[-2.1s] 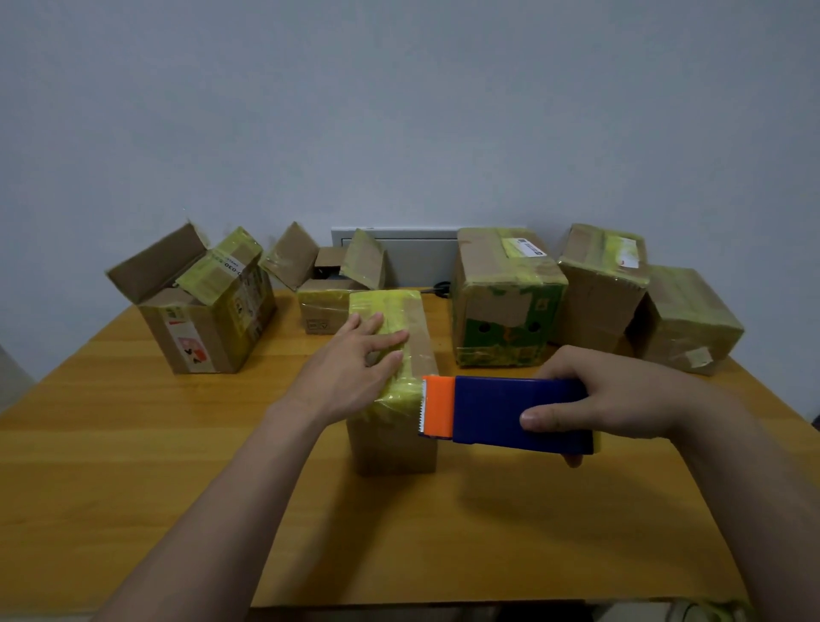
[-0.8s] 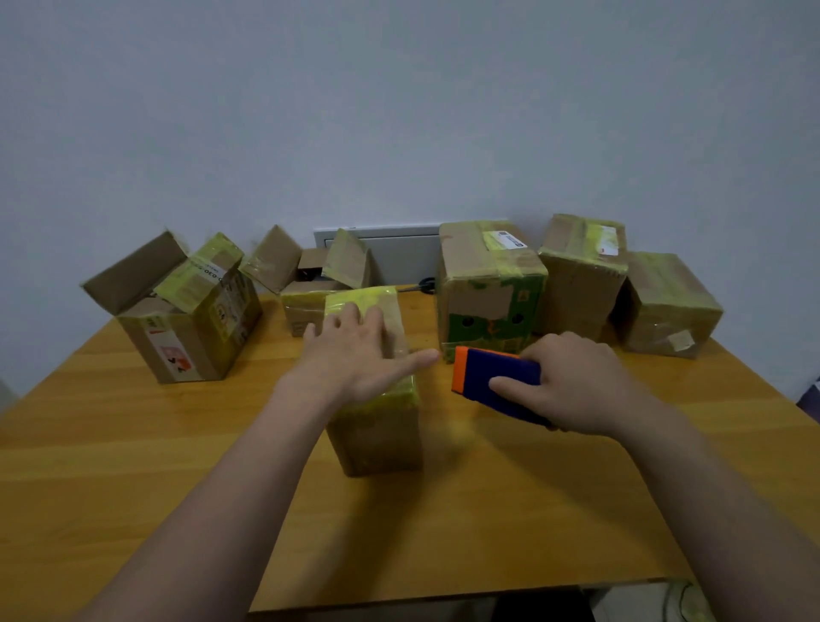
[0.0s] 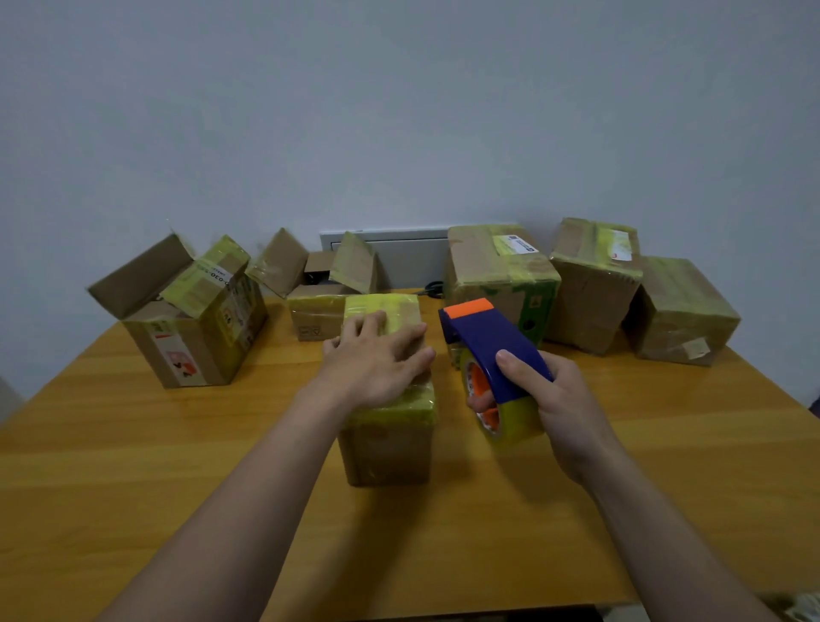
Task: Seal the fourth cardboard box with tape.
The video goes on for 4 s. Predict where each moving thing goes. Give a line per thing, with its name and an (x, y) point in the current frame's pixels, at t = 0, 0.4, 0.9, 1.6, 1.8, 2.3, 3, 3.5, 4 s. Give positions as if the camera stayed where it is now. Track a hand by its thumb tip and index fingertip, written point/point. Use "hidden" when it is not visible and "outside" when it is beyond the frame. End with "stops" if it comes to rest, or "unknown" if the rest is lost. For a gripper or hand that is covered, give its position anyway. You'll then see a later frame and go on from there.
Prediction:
blue and orange tape dispenser: (495, 359) (471, 334) (420, 302) (437, 311) (439, 311) (461, 308) (407, 285) (412, 289) (414, 291)
narrow cardboard box with yellow tape: (387, 390) (375, 390) (368, 389) (373, 388) (374, 386) (371, 390) (383, 394) stops
left hand: (432, 349)/(423, 322) (400, 344)/(405, 338) (346, 373)/(385, 375) (397, 421)/(398, 389) (425, 424)/(414, 390) (443, 422)/(423, 399) (339, 366)/(328, 382) (324, 341)/(340, 345) (319, 336)/(333, 332)
right hand: (497, 347)/(483, 359) (466, 335)/(459, 347) (410, 308)/(424, 317) (441, 304)/(433, 326) (445, 303)/(435, 327) (466, 301)/(452, 315) (419, 270)/(404, 284) (424, 288)/(404, 297) (429, 292)/(408, 296)

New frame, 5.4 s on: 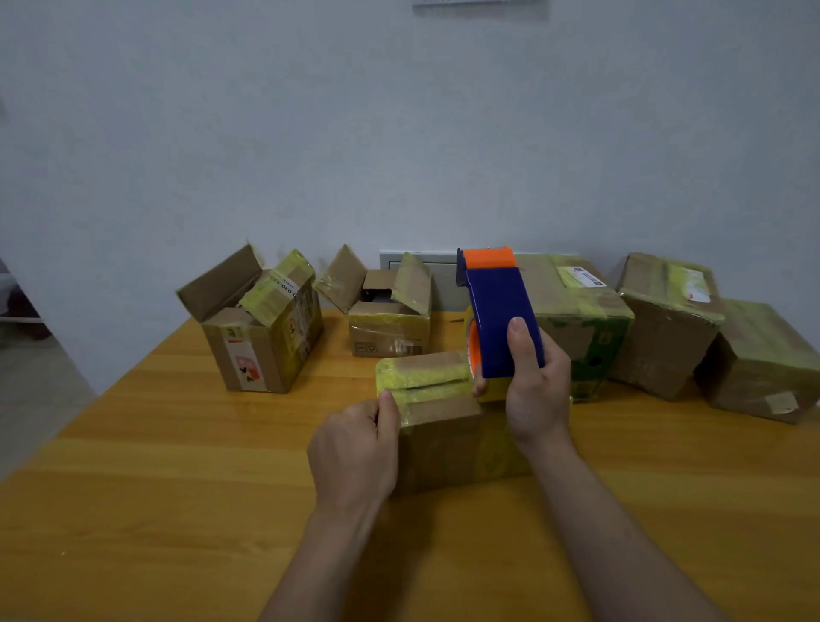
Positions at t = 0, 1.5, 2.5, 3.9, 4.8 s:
blue and orange tape dispenser: (498, 318) (560, 377) (564, 386) (616, 450) (575, 439)
left hand: (386, 390)/(381, 449) (460, 363)/(456, 341) (465, 360)/(498, 354) (450, 412)/(454, 417) (425, 396)/(413, 405)
right hand: (515, 325)/(489, 323) (580, 362)/(556, 386) (604, 382)/(562, 392) (607, 447)/(603, 439) (547, 428)/(567, 426)

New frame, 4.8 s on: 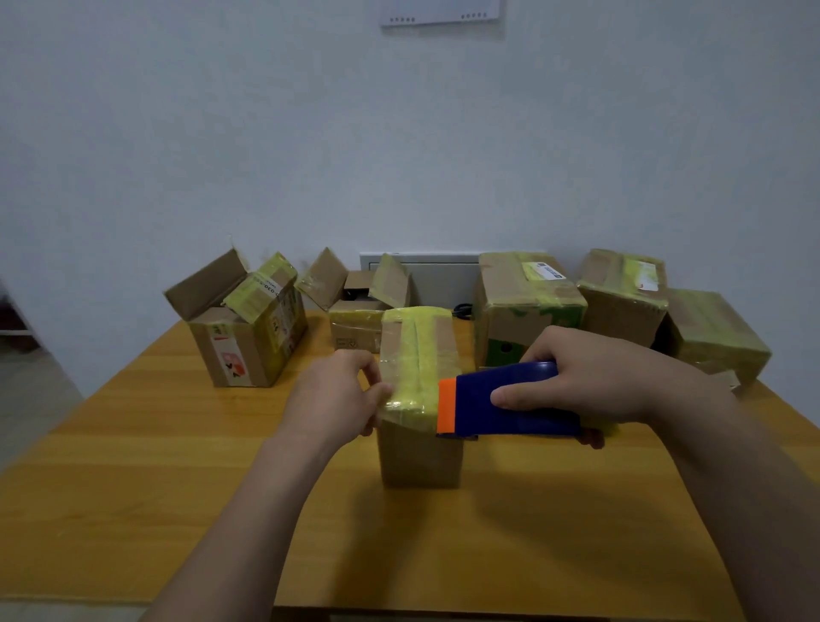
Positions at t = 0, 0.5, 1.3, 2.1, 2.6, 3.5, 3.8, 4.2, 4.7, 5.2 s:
blue and orange tape dispenser: (512, 403) (514, 403) (544, 411) (560, 420) (556, 421) (586, 447) (543, 409) (520, 359) (488, 297) (437, 295)
narrow cardboard box with yellow tape: (420, 398) (420, 395) (417, 395) (421, 396) (427, 395) (417, 399) (420, 400) (416, 397) (429, 407) (444, 418)
left hand: (392, 378)/(380, 386) (407, 342)/(419, 341) (424, 357)/(433, 337) (440, 362)/(440, 338) (449, 364)/(449, 339) (444, 365)/(437, 343) (491, 383)/(440, 343) (460, 356)/(435, 352) (419, 364)/(426, 341) (382, 350)/(398, 373)
right hand: (487, 393)/(509, 394) (491, 392)/(512, 396) (545, 409)/(546, 408) (557, 422)/(570, 427) (534, 417)/(560, 421) (554, 439)/(599, 431) (520, 396)/(561, 414) (514, 347)/(534, 391) (475, 304)/(478, 304) (418, 310)/(430, 313)

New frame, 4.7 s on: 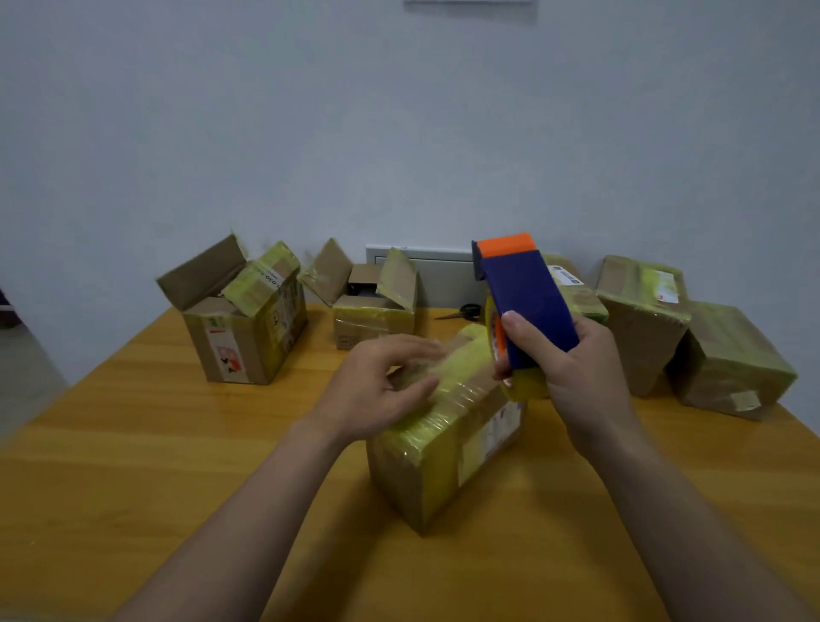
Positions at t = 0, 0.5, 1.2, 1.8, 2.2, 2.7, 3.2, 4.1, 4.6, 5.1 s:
blue and orange tape dispenser: (523, 308) (462, 302) (485, 308) (496, 311) (497, 311) (495, 312) (482, 311) (498, 315) (571, 333) (534, 393)
narrow cardboard box with yellow tape: (447, 423) (456, 428) (479, 427) (489, 448) (482, 455) (477, 464) (474, 445) (478, 468) (421, 462) (466, 393)
left hand: (437, 375)/(444, 349) (393, 355)/(410, 381) (405, 355)/(424, 384) (409, 390)/(430, 416) (428, 415)/(417, 384) (447, 449)/(389, 360) (394, 373)/(401, 371) (426, 439)/(393, 371) (438, 489)/(358, 412) (485, 419)/(409, 352)
right hand: (511, 317)/(508, 314) (441, 317)/(452, 320) (470, 322)/(470, 325) (482, 319)/(477, 326) (484, 319)/(478, 324) (480, 322)/(478, 326) (464, 326)/(466, 329) (482, 329)/(480, 333) (548, 348)/(542, 344) (512, 407)/(508, 407)

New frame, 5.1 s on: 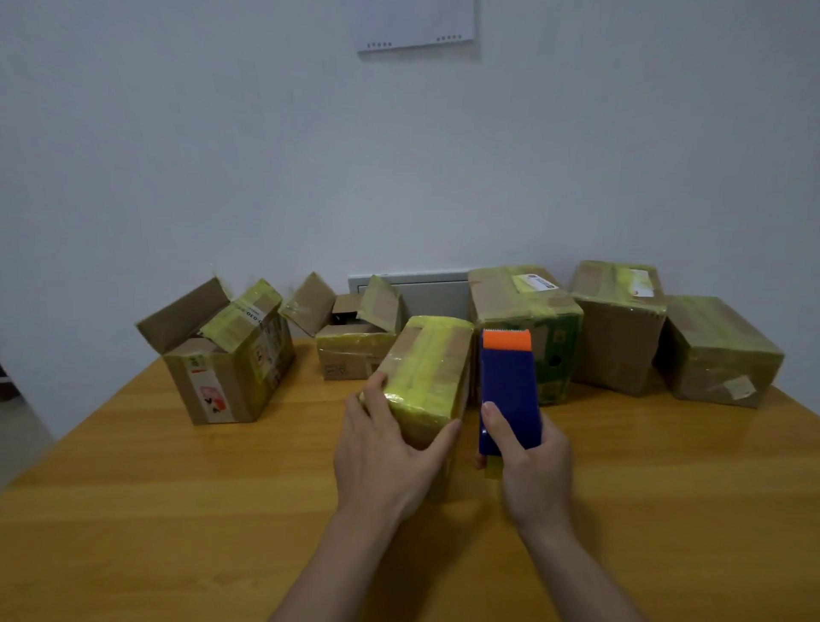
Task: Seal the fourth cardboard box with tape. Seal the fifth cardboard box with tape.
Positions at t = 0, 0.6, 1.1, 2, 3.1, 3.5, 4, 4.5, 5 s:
blue and orange tape dispenser: (509, 394) (501, 396) (407, 396) (415, 399) (482, 410) (469, 417) (478, 408) (470, 432) (457, 436)
narrow cardboard box with yellow tape: (425, 391) (441, 342) (429, 337) stops
low brown cardboard box with barcode: (355, 335) (355, 335) (346, 328) (332, 379) (367, 498) (378, 491) (401, 502) (419, 520) (424, 521)
left hand: (462, 425)/(383, 367) (429, 363)/(410, 309) (368, 359)/(352, 340) (393, 367)/(365, 369) (357, 442)/(337, 392) (371, 448)/(328, 377) (402, 546)/(400, 433) (393, 521)/(398, 440) (358, 384)/(378, 436)
right hand: (488, 410)/(486, 411) (477, 413)/(482, 411) (393, 419)/(399, 416) (400, 421)/(406, 421) (468, 452)/(469, 424) (457, 452)/(453, 436) (488, 426)/(468, 418) (489, 402)/(469, 421) (483, 406)/(462, 414)

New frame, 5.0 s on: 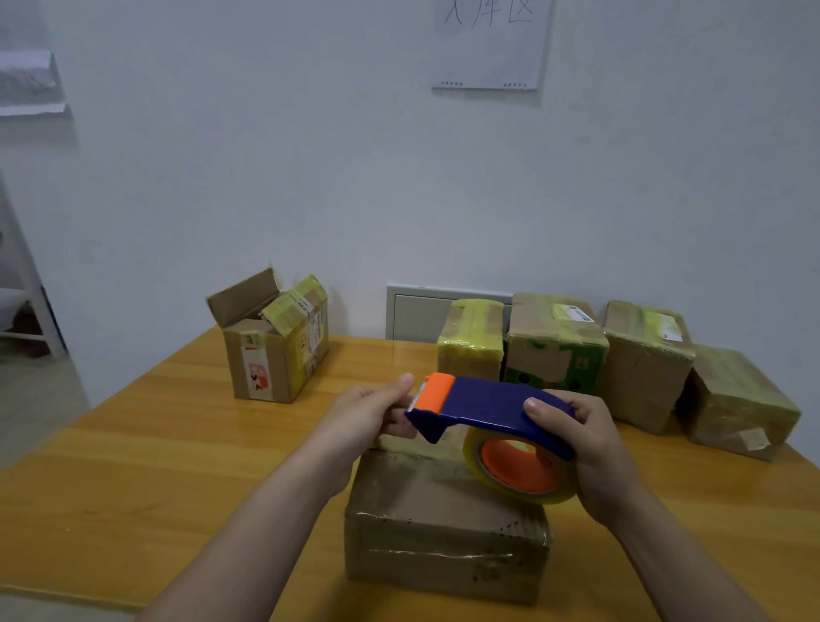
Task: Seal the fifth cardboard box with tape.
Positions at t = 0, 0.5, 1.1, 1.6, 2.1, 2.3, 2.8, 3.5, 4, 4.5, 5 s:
blue and orange tape dispenser: (502, 427) (485, 419) (499, 409) (490, 418) (486, 421) (486, 422) (518, 420) (541, 435) (505, 422) (568, 448) (538, 453)
low brown cardboard box with barcode: (446, 513) (446, 513) (446, 513) (446, 513) (446, 513) (451, 507) (448, 504) (431, 493) (389, 476) stops
left hand: (413, 374)/(425, 423) (406, 399)/(413, 408) (361, 426)/(361, 427) (355, 448)/(360, 449) (364, 435)/(366, 413) (399, 419)/(399, 389) (394, 417)/(405, 396) (432, 416)/(434, 397) (399, 406)/(402, 383) (402, 411)/(404, 387) (427, 420)/(408, 382)
right hand: (531, 402)/(506, 411) (514, 391)/(487, 399) (515, 368)/(500, 390) (488, 383)/(481, 398) (476, 387)/(477, 406) (477, 393)/(477, 407) (508, 384)/(509, 408) (532, 395)/(531, 421) (505, 387)/(503, 412) (553, 411)/(558, 438) (509, 432)/(533, 446)

